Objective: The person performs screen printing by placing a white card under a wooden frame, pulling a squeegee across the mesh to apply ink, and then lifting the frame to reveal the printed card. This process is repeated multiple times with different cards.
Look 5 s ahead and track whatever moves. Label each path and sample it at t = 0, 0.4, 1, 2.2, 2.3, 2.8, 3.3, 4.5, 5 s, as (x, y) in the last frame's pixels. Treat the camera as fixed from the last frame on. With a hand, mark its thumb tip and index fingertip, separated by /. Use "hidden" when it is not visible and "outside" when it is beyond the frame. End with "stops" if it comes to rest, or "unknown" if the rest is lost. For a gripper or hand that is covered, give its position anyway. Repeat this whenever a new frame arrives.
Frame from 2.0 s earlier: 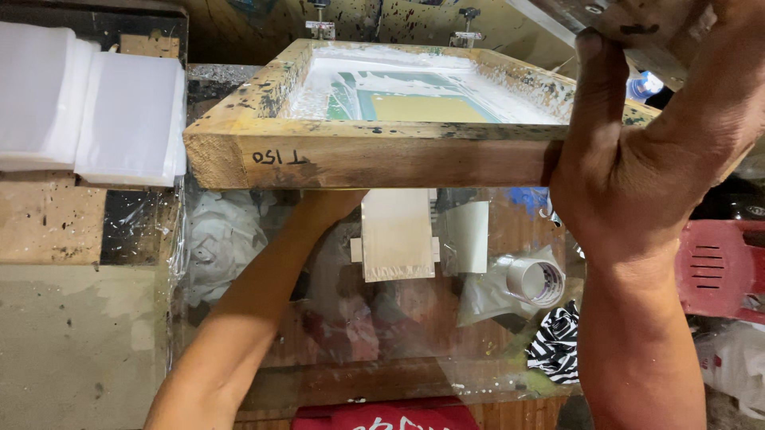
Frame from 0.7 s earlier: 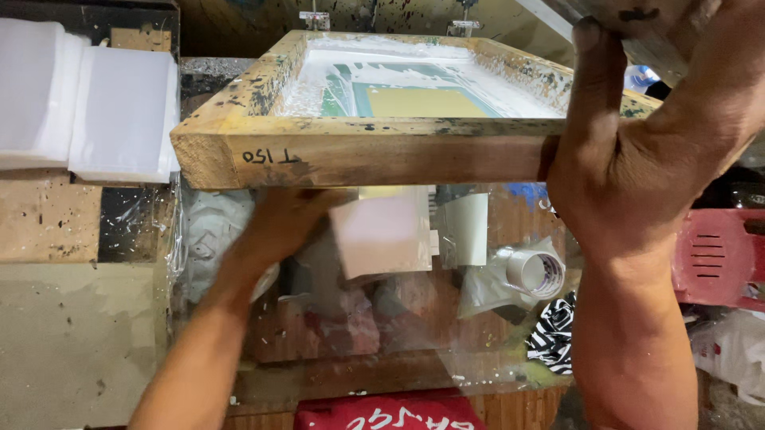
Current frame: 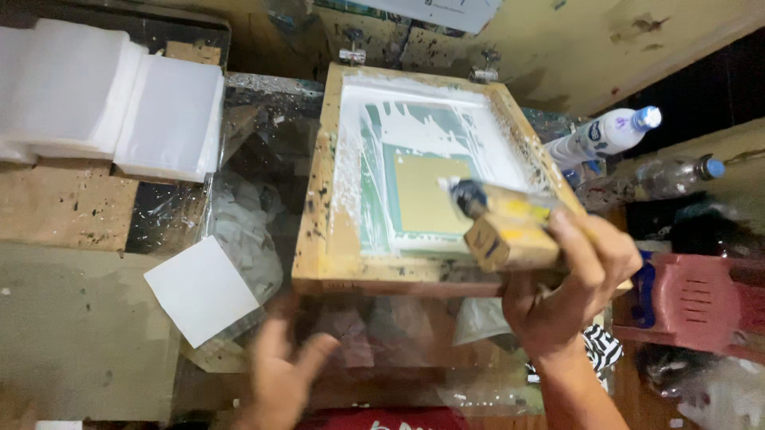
wooden screen printing frame: (433, 182) (411, 201) (406, 197) (408, 200) (408, 203) (407, 200) (411, 201) (443, 96) (458, 104)
wooden-handled squeegee: (514, 229) (430, 187) (414, 261) (404, 220) (403, 201) (405, 263) (407, 224) hidden hidden
left hand: (316, 351)/(296, 299) (383, 371)/(362, 334) (380, 366)/(361, 341) (368, 333)/(365, 329) (368, 333)/(364, 326) (367, 331)/(366, 333) (372, 332)/(363, 344) (388, 188)/(387, 175) (387, 184)/(386, 184)
right hand: (525, 253)/(557, 222) (447, 200)/(433, 174) (435, 265)/(414, 244) (418, 235)/(401, 205) (418, 221)/(400, 184) (423, 276)/(403, 242) (412, 235)/(401, 210) (646, 52)/(660, 86) unknown

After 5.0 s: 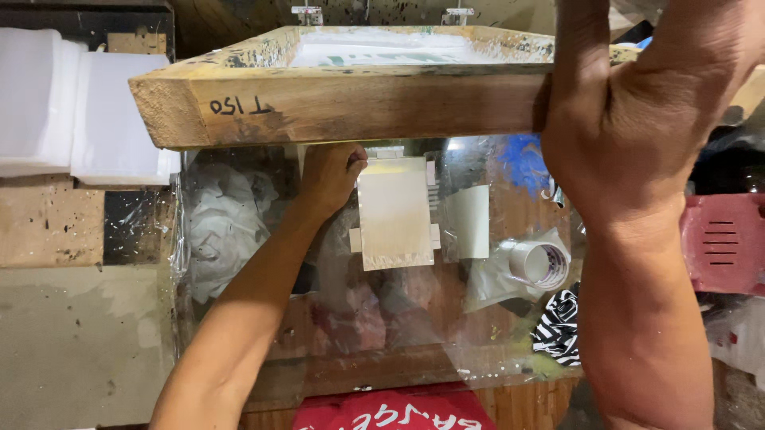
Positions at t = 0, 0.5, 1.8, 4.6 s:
wooden screen printing frame: (395, 70) (411, 83) hidden hidden
white card: (394, 213) (394, 213) (219, 299) hidden
left hand: (364, 163)/(364, 162) (367, 163)/(366, 161) (159, 261)/(162, 250) (392, 274)/(371, 219)

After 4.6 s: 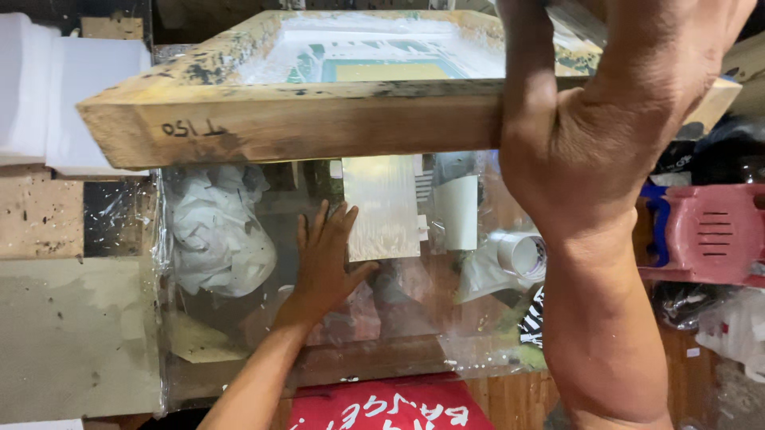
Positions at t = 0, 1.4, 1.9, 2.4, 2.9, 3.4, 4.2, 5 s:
wooden-handled squeegee: hidden (374, 242) (373, 140) (358, 111) (376, 249) (373, 240) (358, 144) (371, 191)
left hand: (377, 265)/(356, 210) (348, 357)/(322, 336) (345, 334)/(326, 327) (346, 331)/(325, 331) (339, 315)/(328, 303) (340, 307)/(336, 303) stops

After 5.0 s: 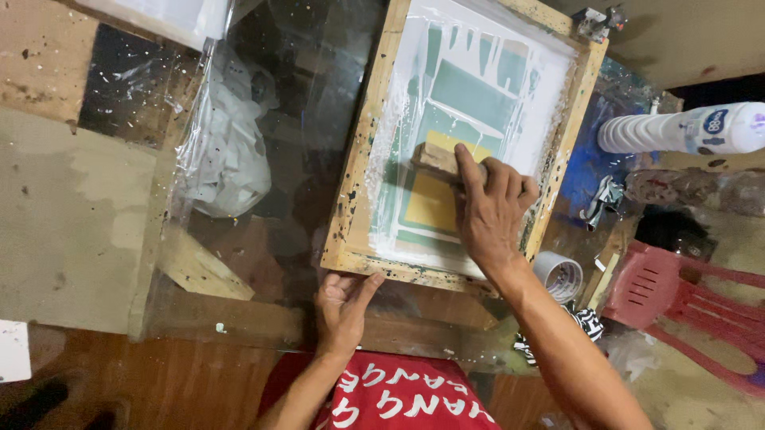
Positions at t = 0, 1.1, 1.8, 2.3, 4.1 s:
wooden screen printing frame: (461, 141) (462, 138) (483, 145) hidden hidden
wooden-handled squeegee: (458, 168) (453, 181) (543, 171) hidden hidden
white card: hidden hidden hidden (464, 185) (221, 214)
left hand: (378, 278)/(368, 268) (379, 277)/(368, 264) (391, 308)/(363, 293) (463, 122)/(461, 106) (134, 142)/(136, 133)
right hand: (459, 188)/(461, 151) (454, 199)/(456, 163) (540, 193)/(571, 142) unknown

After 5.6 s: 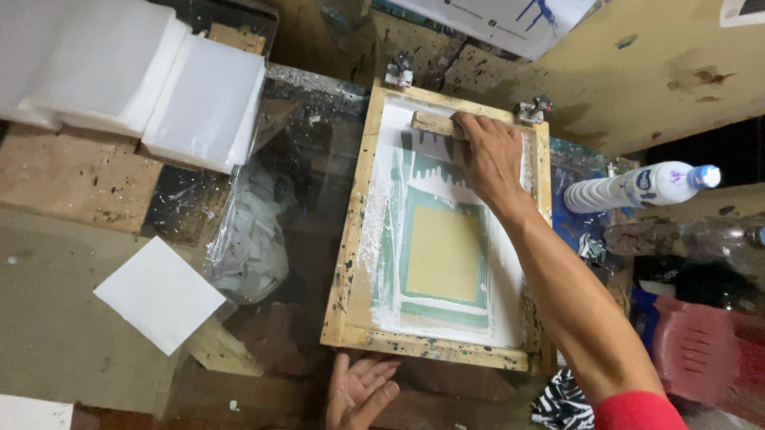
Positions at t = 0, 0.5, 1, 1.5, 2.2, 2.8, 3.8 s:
wooden screen printing frame: (445, 227) (441, 221) stops
wooden-handled squeegee: (454, 128) (436, 320) (430, 307) (445, 196) (425, 289) (437, 176) (432, 212)
left hand: (390, 383)/(368, 355) (386, 376)/(367, 359) (387, 374)/(367, 354) (383, 358)/(366, 343) (378, 346)/(365, 329) (379, 348)/(363, 328) (381, 348)/(370, 336)
right hand: (464, 145)/(455, 124) (458, 336)/(441, 304) (452, 327)/(435, 291) (461, 215)/(446, 186) (437, 308)/(425, 275) (454, 210)/(442, 163) (444, 235)/(433, 197)

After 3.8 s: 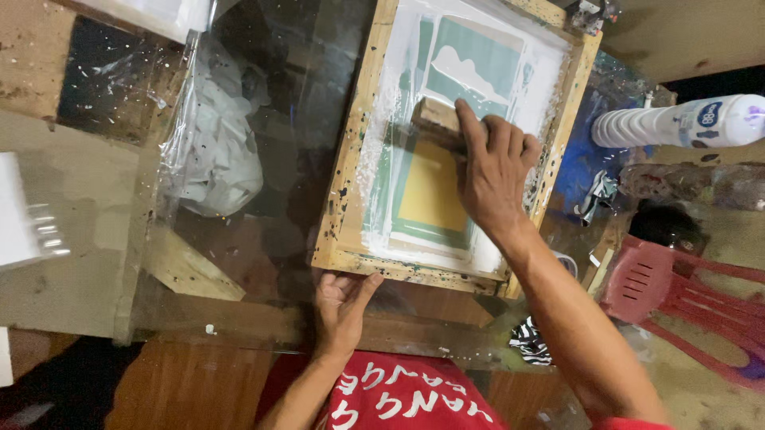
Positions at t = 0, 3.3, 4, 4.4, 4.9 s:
wooden screen printing frame: (454, 136) hidden (587, 156) (462, 140) (466, 136)
wooden-handled squeegee: (455, 127) hidden (633, 265) (526, 95) (475, 152)
white card: hidden (431, 198) (172, 224) stops
left hand: (377, 277)/(364, 263) (356, 129)/(367, 122) (385, 317)/(346, 252) (377, 307)/(344, 294) (382, 309)/(350, 302)

